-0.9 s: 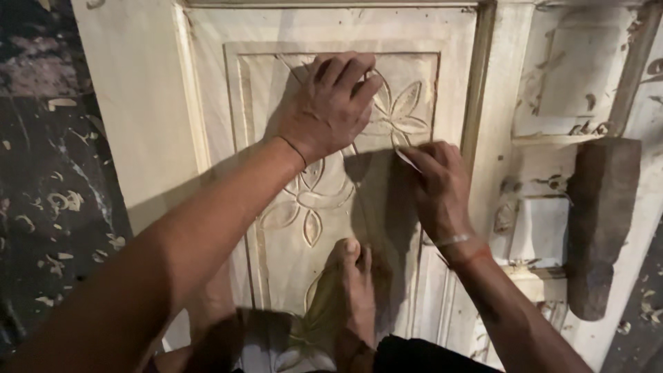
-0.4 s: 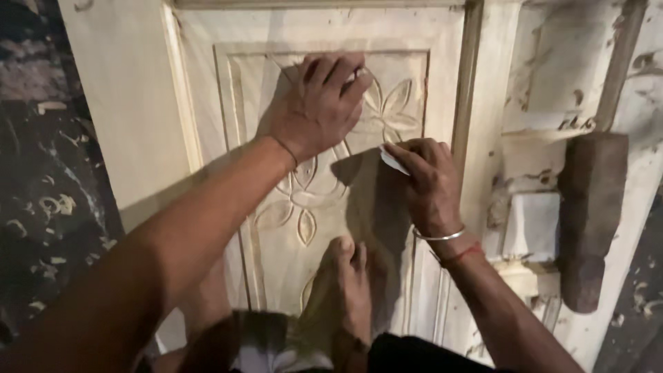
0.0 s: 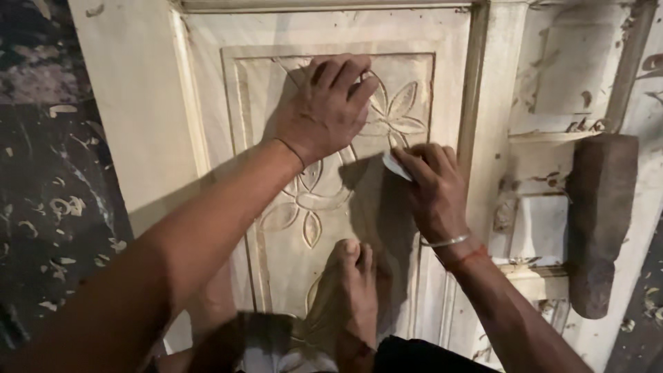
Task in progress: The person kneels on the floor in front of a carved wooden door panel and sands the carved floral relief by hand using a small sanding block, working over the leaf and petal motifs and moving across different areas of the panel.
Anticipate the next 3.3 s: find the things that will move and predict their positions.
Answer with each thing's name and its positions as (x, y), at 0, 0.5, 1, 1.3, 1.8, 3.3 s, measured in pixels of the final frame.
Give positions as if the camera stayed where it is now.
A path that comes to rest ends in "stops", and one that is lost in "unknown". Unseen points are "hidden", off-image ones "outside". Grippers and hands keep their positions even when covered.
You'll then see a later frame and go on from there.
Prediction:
small white sandpaper piece: (397, 165) (390, 166) (385, 154) (387, 152) (404, 169) (402, 166)

